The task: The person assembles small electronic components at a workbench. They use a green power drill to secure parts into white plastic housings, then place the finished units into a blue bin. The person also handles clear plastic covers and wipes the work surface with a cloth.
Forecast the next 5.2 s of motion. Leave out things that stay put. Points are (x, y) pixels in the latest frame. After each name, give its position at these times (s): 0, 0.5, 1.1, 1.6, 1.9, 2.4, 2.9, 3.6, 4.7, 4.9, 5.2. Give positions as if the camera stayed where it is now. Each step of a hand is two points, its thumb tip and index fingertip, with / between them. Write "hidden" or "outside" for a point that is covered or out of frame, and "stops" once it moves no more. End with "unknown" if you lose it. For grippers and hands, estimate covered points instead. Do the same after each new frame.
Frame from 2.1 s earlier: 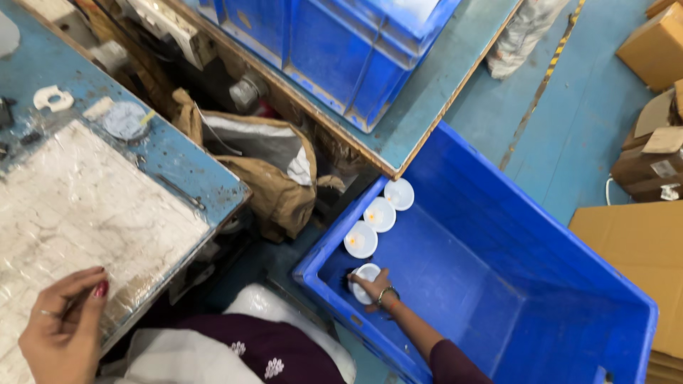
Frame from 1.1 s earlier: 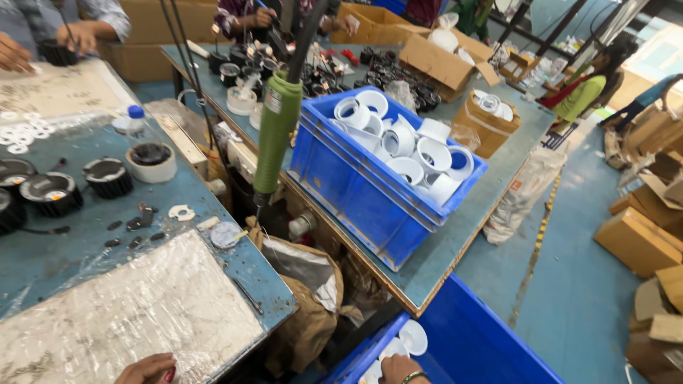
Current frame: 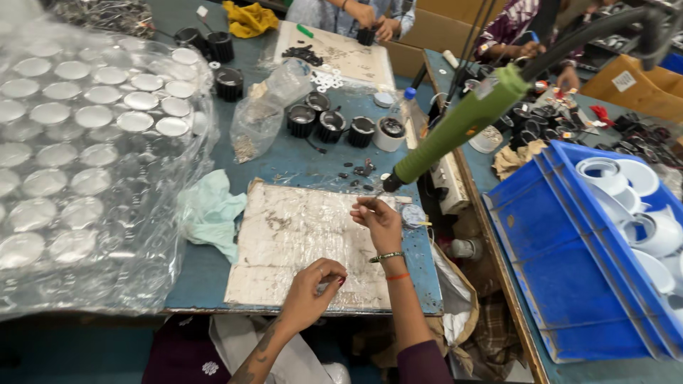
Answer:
green electric screwdriver: (459, 126) (505, 152) (536, 151) (517, 153) (505, 171) (522, 144) stops
right hand: (361, 209)/(360, 198) (382, 238)/(381, 230) (395, 245)/(388, 236) (385, 258)/(380, 246) (381, 261)/(379, 250) (387, 257)/(390, 231) (426, 282)/(423, 261) (415, 363)/(416, 363) (429, 292)/(430, 289) (419, 283)/(424, 278) (428, 286)/(433, 285)

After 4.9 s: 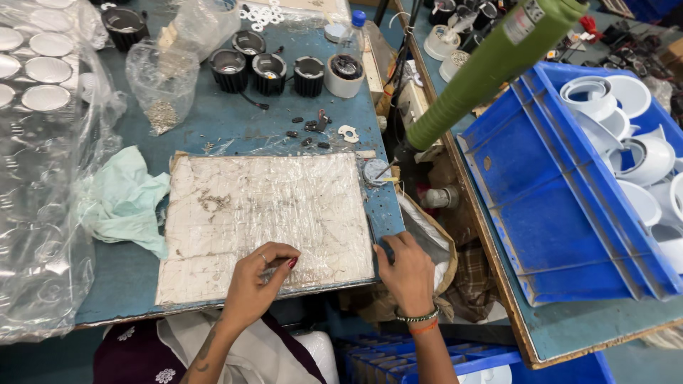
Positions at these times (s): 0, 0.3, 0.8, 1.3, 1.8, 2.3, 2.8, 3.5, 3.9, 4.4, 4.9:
thin metal screwdriver bit: (379, 241) (383, 234) (383, 248) (374, 253) (331, 244) (365, 246) hidden hidden hidden (360, 240) (360, 240)
silver ribbed reflector cup: (46, 97) (46, 97) (46, 97) (46, 97) (46, 97) (46, 97) (46, 97) (77, 110) (73, 105) (76, 126) (162, 258)
left hand: (289, 263)/(296, 255) (285, 266)/(294, 257) (286, 268)/(292, 260) (287, 268)/(293, 262) (289, 268)/(293, 262) (280, 279)/(283, 274) (8, 324)/(3, 313) (90, 123)/(74, 102) (82, 123)/(59, 92) (93, 140)/(68, 111) (186, 264)/(144, 240)
right hand: (378, 247)/(385, 240) (390, 248)/(395, 245) (391, 257)/(382, 257) (386, 260)/(375, 261) (360, 246)/(358, 240) (381, 245)/(385, 237) (272, 248)/(268, 240) (227, 251)/(228, 245) (222, 250)/(224, 244) (214, 248)/(213, 243) (206, 246)/(227, 205)

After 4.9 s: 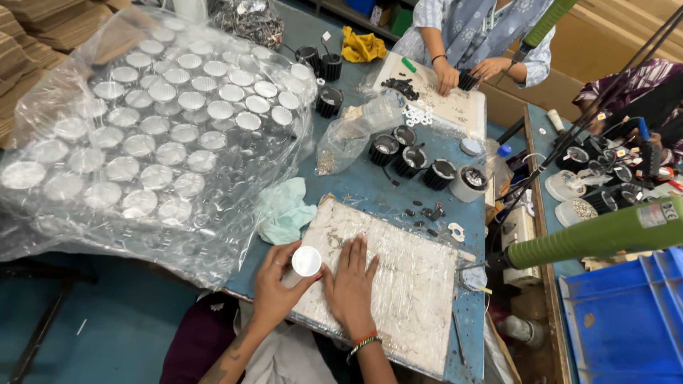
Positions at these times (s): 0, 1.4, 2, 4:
silver ribbed reflector cup: (306, 261) (329, 277) (336, 277) (323, 262)
left hand: (318, 274)/(301, 243) (340, 292)/(333, 262) (340, 297)/(337, 264) (326, 283)/(324, 249)
right hand: (324, 266)/(352, 242) (341, 288)/(340, 282) (490, 335)/(490, 336) (585, 353)/(591, 345)

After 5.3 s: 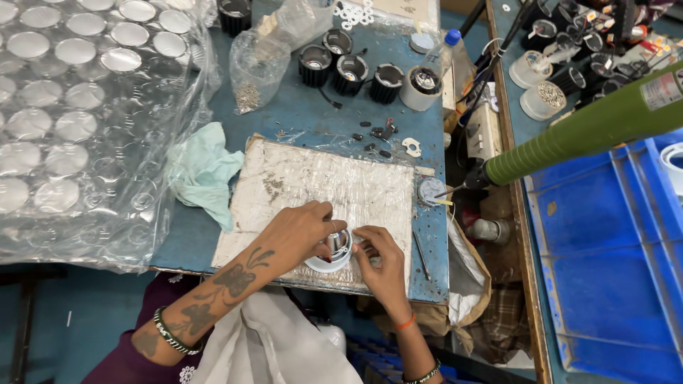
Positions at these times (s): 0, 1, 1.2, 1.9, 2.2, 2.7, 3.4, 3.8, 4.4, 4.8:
silver ribbed reflector cup: (335, 241) (213, 201) (234, 200) (261, 202) (251, 206) (250, 202) (300, 224) (305, 225) (290, 243) (287, 240)
white plastic housing: (330, 250) (351, 204) (355, 213) (348, 193) stops
black finned LED heat sink: (315, 65) (315, 65) (315, 65) (322, 67) (299, 140) (297, 237) (276, 232) (282, 234) (284, 244) (285, 243)
left hand: (327, 258)/(342, 228) (208, 216)/(208, 200) (230, 217)/(223, 188) (265, 220)/(255, 192) (255, 221)/(246, 192) (249, 223)/(239, 189) (296, 245)/(290, 204) (301, 265)/(264, 194) (298, 266)/(282, 215) (301, 267)/(281, 218)
right hand: (355, 246)/(355, 232) (337, 222)/(368, 175) (338, 201)/(360, 163) (324, 86)/(323, 76) (334, 163)/(316, 146) (328, 253)/(311, 232) (297, 249)/(297, 200) (307, 247)/(298, 206) (300, 262)/(276, 229) (294, 261)/(272, 230)

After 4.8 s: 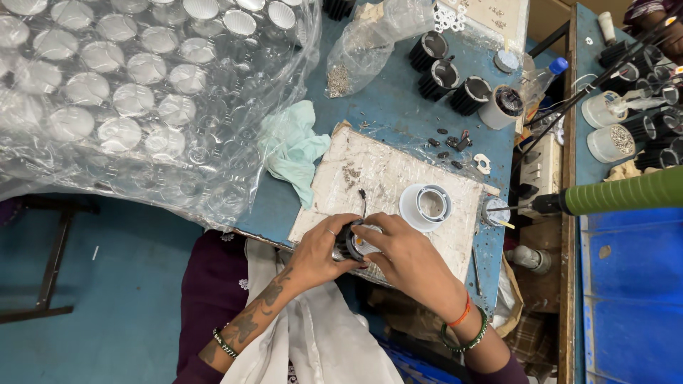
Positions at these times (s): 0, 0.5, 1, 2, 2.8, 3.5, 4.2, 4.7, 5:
right hand: (370, 262)/(356, 228) (370, 258)/(355, 226) (370, 258)/(353, 232) (375, 255)/(350, 229) (378, 262)/(355, 231) (376, 257)/(353, 229) (378, 257)/(357, 234) (377, 249)/(360, 231) (379, 250)/(359, 234)

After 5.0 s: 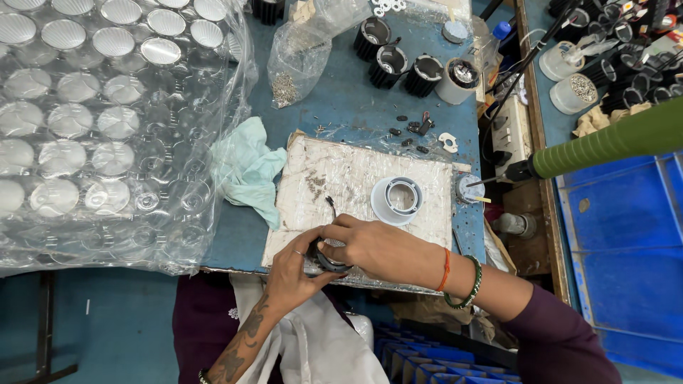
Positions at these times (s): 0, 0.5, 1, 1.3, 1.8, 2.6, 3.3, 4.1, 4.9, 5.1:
white plastic housing: (397, 199) (397, 199) (397, 199) (397, 199) (397, 199) (392, 202) (352, 247) (356, 250) (352, 249) (349, 249)
black finned LED heat sink: (329, 255) (328, 254) (330, 257) (332, 254) (332, 255) (327, 256) (347, 234) (364, 242) (358, 241) (356, 242)
left hand: (341, 274)/(321, 228) (343, 274)/(323, 227) (343, 276)/(323, 229) (343, 277)/(323, 229) (344, 280)/(325, 230) (332, 282)/(319, 229) (325, 246)/(361, 215) (344, 258)/(364, 228) (335, 253)/(377, 226) (336, 251)/(372, 224)
right hand: (350, 261)/(327, 250) (353, 264)/(330, 243) (355, 262)/(328, 249) (351, 272)/(325, 250) (349, 272)/(332, 245) (383, 225)/(418, 174) (343, 270)/(379, 203) (344, 269)/(390, 202) (343, 273)/(386, 203) (340, 273)/(383, 203)

